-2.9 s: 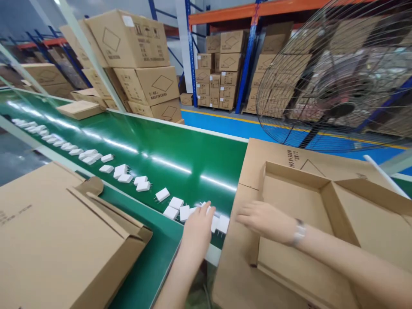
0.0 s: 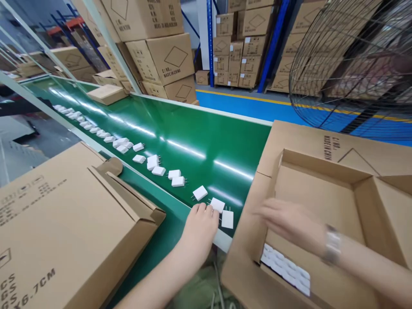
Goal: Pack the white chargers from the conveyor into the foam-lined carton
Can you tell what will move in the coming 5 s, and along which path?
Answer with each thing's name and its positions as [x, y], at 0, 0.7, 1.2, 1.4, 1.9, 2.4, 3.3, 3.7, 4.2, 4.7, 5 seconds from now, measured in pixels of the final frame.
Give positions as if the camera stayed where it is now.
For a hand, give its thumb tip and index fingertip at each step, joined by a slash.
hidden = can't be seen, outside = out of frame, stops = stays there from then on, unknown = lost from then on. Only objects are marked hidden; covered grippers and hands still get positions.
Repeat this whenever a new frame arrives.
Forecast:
pair of white chargers: [200, 193] [208, 195] [215, 198] [227, 218] [271, 240] [323, 250] hidden hidden hidden hidden hidden
pair of white chargers: [222, 213] [227, 204] [253, 208] [269, 210] [310, 235] [365, 273] [310, 273] hidden hidden hidden hidden
white USB charger: [178, 181] [178, 181] [178, 181] [178, 181] [178, 181] [178, 181] [178, 181] [183, 192] [189, 206] [227, 212] [272, 209]
white USB charger: [174, 174] [174, 174] [174, 174] [174, 174] [174, 174] [174, 174] [174, 174] [174, 174] [198, 190] [249, 205] [302, 205]
open shallow cardboard carton: [315, 221] [315, 221] [315, 221] [315, 221] [315, 221] [315, 221] [288, 211] [287, 206] stops
left hand: [216, 222]/[221, 222] [206, 199]/[206, 193] [215, 204]/[218, 193] [232, 227]/[234, 206] [282, 255]/[282, 229] [334, 281]/[320, 242] [267, 219]/[272, 221] [212, 207]/[221, 205] [188, 198]/[193, 196] [222, 205]/[229, 207] [256, 205]/[257, 203]
right hand: [265, 218]/[254, 217] [229, 204]/[235, 203] unknown

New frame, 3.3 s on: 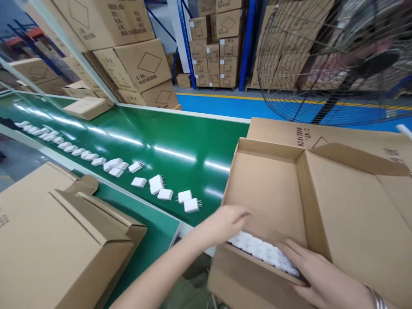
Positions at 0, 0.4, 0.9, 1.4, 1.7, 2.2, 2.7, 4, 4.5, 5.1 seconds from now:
white USB charger: [191, 205] [182, 211] [167, 220] [202, 224] [232, 218] [313, 265] hidden hidden hidden hidden
white USB charger: [185, 197] [185, 197] [185, 200] [235, 218] [259, 217] [324, 270] hidden hidden hidden hidden
pair of white chargers: [156, 184] [156, 184] [156, 184] [156, 184] [156, 184] [156, 184] [172, 191] [180, 170] [202, 203] [211, 204]
pair of white chargers: [165, 194] [165, 194] [165, 194] [165, 194] [165, 194] [165, 194] [165, 194] [187, 205] [217, 216] [245, 198]
left hand: [244, 218]/[250, 218] [195, 212]/[204, 209] [161, 210]/[167, 207] [195, 212]/[204, 213] [226, 208]/[231, 203] [329, 281]/[312, 248] [177, 199]/[185, 193] [186, 171]/[181, 166] [203, 193]/[211, 208] [218, 202]/[219, 193]
right hand: [299, 281]/[273, 247] [232, 203]/[227, 198] [182, 193]/[183, 196] [226, 204]/[222, 213] [258, 200]/[254, 206] [329, 275]/[319, 250] unknown

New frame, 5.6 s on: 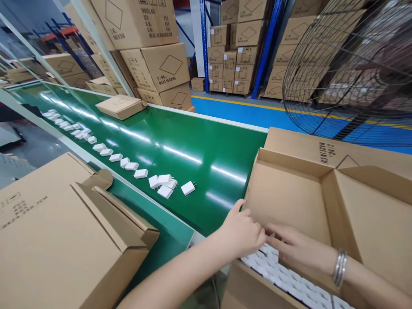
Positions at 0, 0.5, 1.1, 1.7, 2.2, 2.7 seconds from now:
pair of white chargers: [259, 248] [248, 235] hidden hidden hidden hidden
pair of white chargers: [188, 188] [190, 183] [192, 177] [186, 183] [233, 206] [270, 242]
pair of white chargers: [167, 190] [167, 190] [168, 188] [177, 197] [185, 205] [240, 247]
left hand: [264, 233]/[256, 235] [197, 197]/[204, 190] [173, 190]/[175, 182] [173, 205]/[179, 196] [179, 204]/[190, 202] [248, 253]/[251, 234]
right hand: [262, 237]/[264, 246] [242, 206]/[237, 203] [192, 184]/[196, 178] [186, 187]/[189, 183] [230, 219]/[225, 200] [257, 247]/[254, 230]

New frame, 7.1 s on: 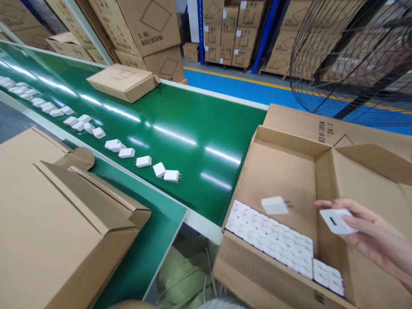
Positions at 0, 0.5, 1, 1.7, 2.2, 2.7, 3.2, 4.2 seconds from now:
white USB charger: [275, 205] [299, 213] [325, 221] hidden hidden hidden hidden hidden
white USB charger: [339, 221] [325, 239] hidden hidden hidden hidden hidden hidden
bunch of white chargers: [165, 173] [165, 173] [165, 173] [165, 173] [185, 184] [185, 179] [180, 182] [193, 161]
right hand: [328, 214]/[316, 208] [323, 238]/[314, 239] [373, 235]/[361, 215] [335, 247]/[335, 225] [238, 222]/[250, 211] [217, 177]/[215, 184] [170, 188]/[168, 178] [191, 169]/[191, 159]

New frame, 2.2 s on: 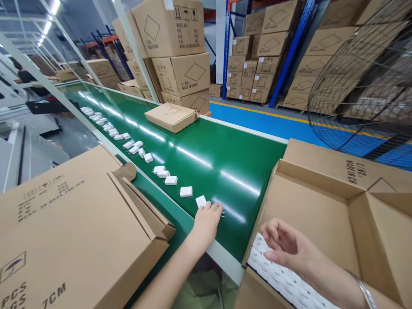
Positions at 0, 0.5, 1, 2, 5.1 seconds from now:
bunch of white chargers: [206, 205] [207, 200] [201, 202] [215, 183] [308, 265]
left hand: [211, 217]/[220, 208] [205, 204]/[206, 194] [212, 217]/[214, 212] [220, 211]/[222, 198] unknown
right hand: [269, 250]/[279, 243] [244, 203]/[241, 210] [195, 206]/[194, 196] [215, 191]/[215, 182] [286, 216]/[283, 252]

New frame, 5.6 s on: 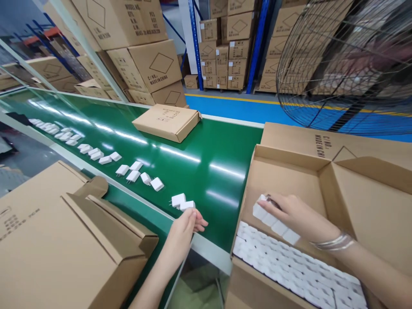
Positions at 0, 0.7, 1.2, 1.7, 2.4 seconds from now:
bunch of white chargers: [277, 221] [259, 225] hidden hidden hidden
pair of white chargers: [183, 203] [190, 213] [187, 208] [190, 215] [192, 215]
pair of white chargers: [152, 181] [152, 181] [148, 191] [134, 193] [169, 198]
left hand: [197, 211]/[202, 222] [194, 223]/[197, 213] [186, 211]/[189, 200] [191, 215]/[195, 206] [199, 218]/[197, 207]
right hand: [258, 203]/[269, 212] [250, 202]/[248, 205] [153, 188]/[161, 184] [141, 195]/[148, 190] [169, 194]/[175, 187]

